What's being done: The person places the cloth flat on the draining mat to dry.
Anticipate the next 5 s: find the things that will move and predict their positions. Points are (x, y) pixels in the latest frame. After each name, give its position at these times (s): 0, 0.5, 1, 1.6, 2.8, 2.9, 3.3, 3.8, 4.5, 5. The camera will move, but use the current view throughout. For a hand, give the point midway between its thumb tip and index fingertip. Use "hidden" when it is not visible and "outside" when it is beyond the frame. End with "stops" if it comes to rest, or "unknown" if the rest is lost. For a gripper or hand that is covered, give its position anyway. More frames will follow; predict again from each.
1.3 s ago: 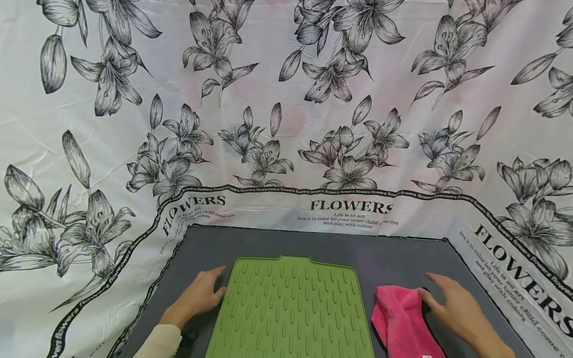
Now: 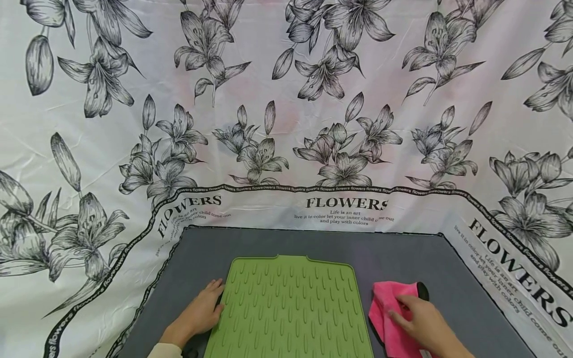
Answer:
pink cloth with black trim: (397, 317) (397, 317) (401, 304) (382, 272) (318, 264) (313, 269) (295, 292) (290, 306) stops
right hand: (395, 308) (399, 310) (408, 287) (391, 256) (331, 250) (324, 252) (307, 279) (300, 297) (318, 273) (320, 271)

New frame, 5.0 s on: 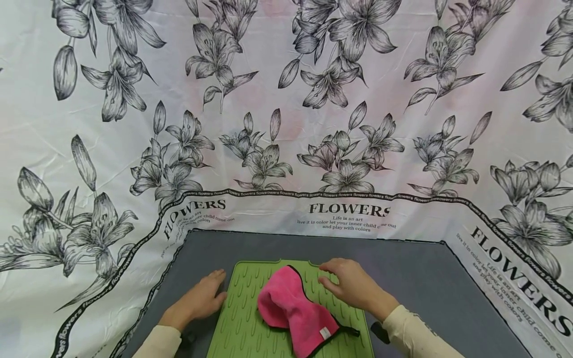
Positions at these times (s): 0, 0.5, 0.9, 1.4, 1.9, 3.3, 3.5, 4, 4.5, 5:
pink cloth with black trim: (296, 309) (296, 309) (296, 309) (296, 309) (297, 307) (297, 297) (297, 297) (302, 299) (301, 303) (301, 303)
left hand: (233, 282) (244, 264) (250, 266) (256, 285) (265, 308) (264, 281) (263, 272) (269, 265) (259, 271) (257, 294)
right hand: (323, 274) (326, 271) (323, 271) (313, 274) (311, 279) (314, 270) (320, 268) (329, 271) (333, 278) (330, 287)

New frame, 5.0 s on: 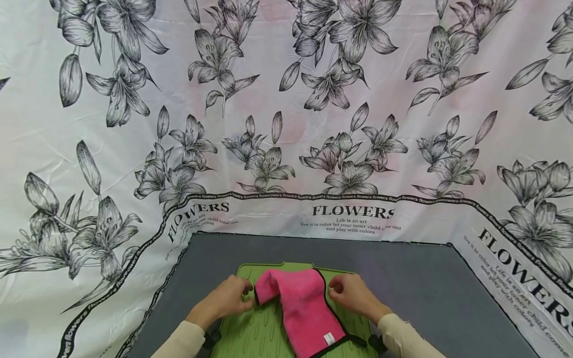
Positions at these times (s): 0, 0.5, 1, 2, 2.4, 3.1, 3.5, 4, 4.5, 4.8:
pink cloth with black trim: (304, 306) (304, 307) (303, 306) (301, 306) (301, 305) (300, 292) (302, 298) stops
left hand: (259, 297) (268, 304) (271, 294) (272, 296) (272, 285) (246, 249) (249, 253) (255, 271) (278, 296) (289, 312)
right hand: (333, 290) (327, 299) (326, 299) (321, 294) (324, 288) (346, 278) (349, 284) (342, 294) (328, 308) (318, 327)

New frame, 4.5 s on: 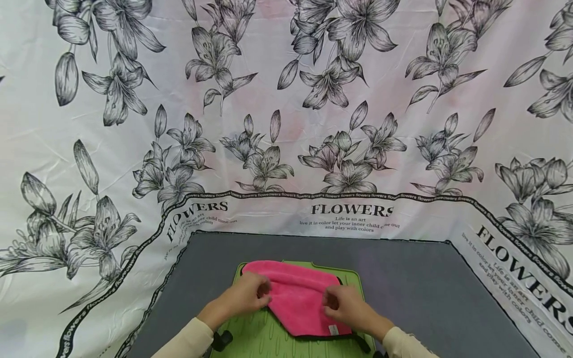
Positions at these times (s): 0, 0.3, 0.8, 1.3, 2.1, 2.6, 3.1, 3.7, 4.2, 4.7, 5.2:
pink cloth with black trim: (300, 296) (300, 296) (300, 296) (298, 296) (292, 281) (291, 287) (288, 308) (290, 310) (290, 309) (291, 311) (292, 317)
left hand: (277, 294) (289, 311) (298, 330) (301, 329) (284, 293) (276, 311) (269, 350) (247, 291) (247, 305) stops
right hand: (327, 306) (318, 325) (317, 333) (316, 328) (318, 301) (317, 316) (308, 345) (330, 282) (335, 291) (345, 297) (347, 306)

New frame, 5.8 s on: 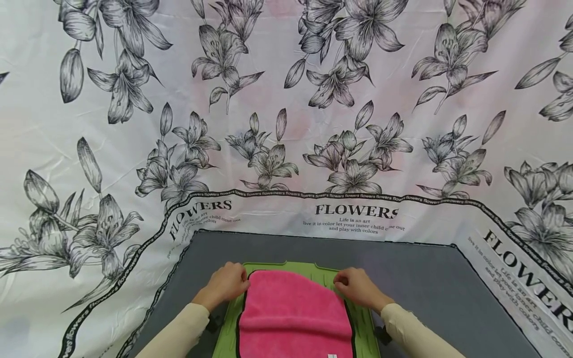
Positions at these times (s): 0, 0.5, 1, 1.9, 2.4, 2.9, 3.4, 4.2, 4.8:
left hand: (251, 283) (263, 271) (264, 272) (261, 271) (263, 260) (261, 264) (265, 276) (272, 305) (270, 347)
right hand: (339, 283) (328, 287) (320, 292) (322, 287) (331, 270) (337, 275) (336, 280) (330, 306) outside

